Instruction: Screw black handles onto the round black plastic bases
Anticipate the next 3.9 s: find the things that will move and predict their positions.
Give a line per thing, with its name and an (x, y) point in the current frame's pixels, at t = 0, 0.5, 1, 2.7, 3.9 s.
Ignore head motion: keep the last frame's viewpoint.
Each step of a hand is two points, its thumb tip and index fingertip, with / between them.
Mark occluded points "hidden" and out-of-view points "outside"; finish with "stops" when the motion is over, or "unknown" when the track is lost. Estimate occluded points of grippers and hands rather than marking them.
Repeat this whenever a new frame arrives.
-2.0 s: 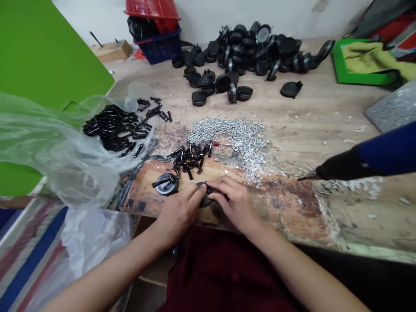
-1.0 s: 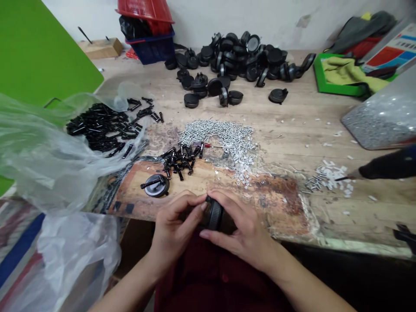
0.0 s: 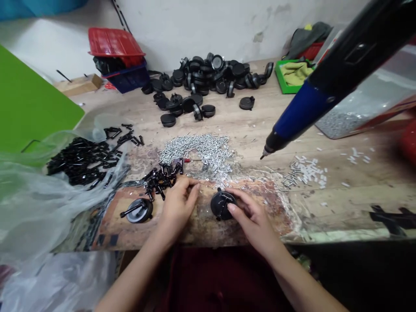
round black base with handle: (223, 205) (222, 201) (216, 209) (153, 218) (164, 214)
left hand: (199, 185)/(200, 187) (210, 180)/(210, 182) (207, 206)/(210, 206) (156, 218)/(156, 207) (168, 214)/(171, 199)
right hand: (230, 205)/(226, 191) (230, 202)/(228, 185) (223, 211)/(218, 193) (178, 193)/(175, 193) (173, 182)/(165, 181)

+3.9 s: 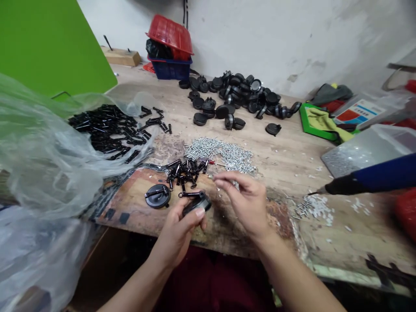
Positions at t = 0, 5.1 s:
round black base with handle: (196, 206) (236, 245)
left hand: (203, 207)/(203, 194) (244, 253)/(244, 229)
right hand: (220, 178)/(214, 175) (247, 239)/(247, 229)

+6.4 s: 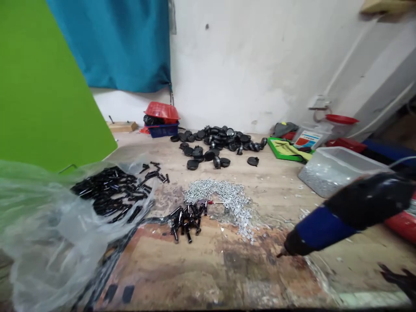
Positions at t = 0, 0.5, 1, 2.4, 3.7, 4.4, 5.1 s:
round black plastic base: (192, 165) (192, 165) hidden (210, 271) (214, 261) stops
round black plastic base: (217, 162) (217, 162) (215, 160) (236, 265) (240, 264) stops

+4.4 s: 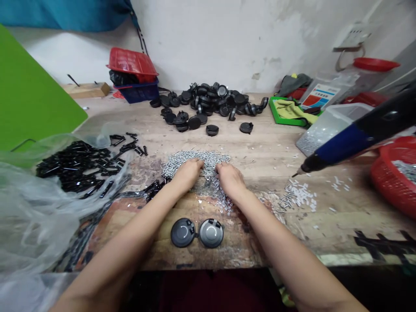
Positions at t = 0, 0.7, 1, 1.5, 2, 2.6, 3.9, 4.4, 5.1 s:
black plastic handle: hidden hidden hidden hidden (175, 196) (196, 205) (211, 213) (216, 223) (218, 220)
left hand: (200, 171)/(204, 172) (200, 176)/(201, 175) (178, 171)/(178, 169) (171, 202)/(178, 203) (177, 198)/(179, 196) (199, 209)/(195, 198) (209, 218)/(208, 211) (212, 222)/(207, 215) (214, 226)/(215, 215)
right hand: (220, 173)/(216, 173) (222, 174)/(217, 172) (221, 175)/(216, 174) (220, 176)/(214, 175) (228, 207)/(224, 211) (224, 202)/(220, 206) (218, 210)/(219, 208) (221, 221)/(218, 217) (224, 223)/(218, 218)

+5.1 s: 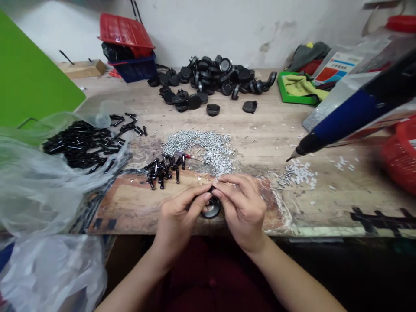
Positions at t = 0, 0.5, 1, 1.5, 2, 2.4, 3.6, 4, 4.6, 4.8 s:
round black plastic base: (211, 207) (210, 209) (210, 208) (209, 207) (208, 205) (214, 215) (214, 218) (211, 209) (224, 196) (222, 201)
black plastic handle: (213, 190) (212, 200) (217, 203) (216, 203) (217, 202) hidden hidden hidden (227, 195) (226, 200)
left hand: (209, 195)/(211, 186) (207, 202)/(212, 197) (211, 206)/(215, 204) (207, 213)/(215, 202) (210, 212)/(217, 203) (208, 212)/(212, 202) (205, 214)/(211, 210) (202, 208)/(206, 199) (191, 176)/(192, 176) (196, 175)/(197, 175)
right hand: (219, 192)/(212, 187) (217, 201)/(204, 197) (217, 207)/(212, 199) (218, 207)/(212, 201) (220, 207)/(213, 199) (209, 236)/(218, 195) (206, 240)/(212, 200) (208, 231)/(212, 190) (232, 193)/(227, 181) (230, 196)/(225, 185)

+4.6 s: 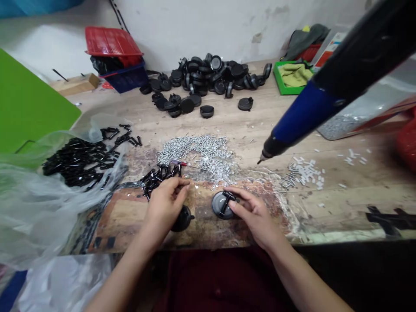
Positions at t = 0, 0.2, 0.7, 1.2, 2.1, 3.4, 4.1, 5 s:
round black plastic base: (224, 205) (222, 209) (213, 209) (215, 198) (212, 210) (213, 216) (211, 222) (165, 199)
black plastic handle: (225, 205) (225, 210) (217, 210) (220, 199) (216, 221) (222, 224) (217, 223) (159, 189)
left hand: (187, 187)/(188, 185) (192, 184)/(194, 184) (195, 159)/(196, 161) (194, 160)/(194, 163) (209, 207)/(210, 202) (211, 228)/(216, 212) (229, 260)/(215, 204) (164, 197)/(172, 187)
right hand: (230, 203)/(225, 189) (229, 206)/(223, 194) (217, 206)/(212, 194) (221, 198)/(219, 185) (220, 209)/(216, 195) (221, 215)/(219, 200) (216, 215)/(215, 202) (191, 153)/(189, 158)

